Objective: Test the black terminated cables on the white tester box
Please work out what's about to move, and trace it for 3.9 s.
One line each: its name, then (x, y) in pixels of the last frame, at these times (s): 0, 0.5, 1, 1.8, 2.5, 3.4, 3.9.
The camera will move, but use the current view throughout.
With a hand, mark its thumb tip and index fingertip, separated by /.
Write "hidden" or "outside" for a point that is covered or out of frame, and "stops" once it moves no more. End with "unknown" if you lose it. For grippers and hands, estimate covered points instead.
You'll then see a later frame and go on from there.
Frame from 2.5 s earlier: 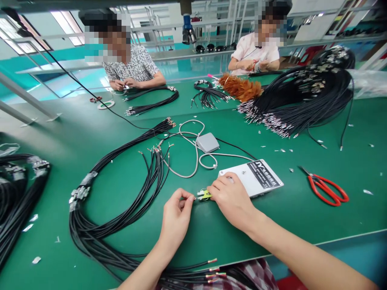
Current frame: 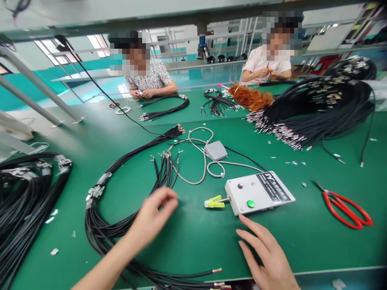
black cable with stripped end: hidden (203, 258) (203, 241) (202, 233) (198, 228) (207, 231) (199, 216)
left hand: (173, 205)/(173, 201) (200, 263)/(204, 262) (207, 241)/(206, 248) (207, 231)/(205, 242) (200, 228)/(204, 226) (206, 227)/(206, 239) (201, 213)/(201, 224)
right hand: (245, 242)/(236, 232) (238, 250)/(230, 244) (214, 260)/(207, 256) (212, 227)/(209, 233) (202, 229)/(203, 234) (214, 232)/(214, 233) (217, 208)/(216, 202)

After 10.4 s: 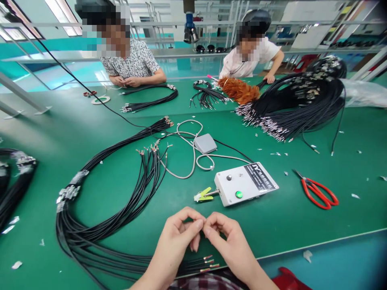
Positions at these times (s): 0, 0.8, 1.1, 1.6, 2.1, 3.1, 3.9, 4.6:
black cable with stripped end: (201, 226) (197, 219) (186, 203) (191, 199) (191, 198) (184, 210) (193, 221) (190, 200)
left hand: (206, 218)/(203, 225) (192, 216)/(196, 225) (187, 200)/(186, 206) (191, 196)/(192, 202) (192, 196)/(191, 203) (187, 201)/(184, 209) (193, 215)/(194, 225) (190, 196)/(191, 203)
right hand: (202, 226)/(205, 237) (201, 213)/(203, 215) (207, 195)/(207, 195) (207, 193)/(208, 198) (241, 199)/(235, 195) (221, 225)/(214, 216) (199, 215)/(202, 221) (211, 191)/(210, 197)

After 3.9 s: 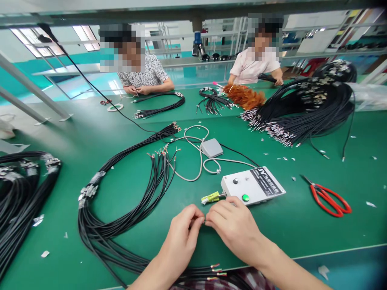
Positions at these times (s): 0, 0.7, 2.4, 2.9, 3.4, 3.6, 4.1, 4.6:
black cable with stripped end: (203, 219) (199, 200) (135, 162) (143, 160) stops
black cable with stripped end: hidden hidden hidden (197, 272) (207, 233) (206, 231) (204, 228) (203, 226)
left hand: (201, 215)/(202, 225) (198, 198)/(199, 204) (143, 161)/(137, 159) (183, 277)/(189, 274) (210, 233)/(210, 244) (209, 232)/(209, 241) (207, 228)/(206, 237) (208, 226)/(204, 235)
right hand: (208, 215)/(210, 222) (218, 194)/(218, 200) unknown

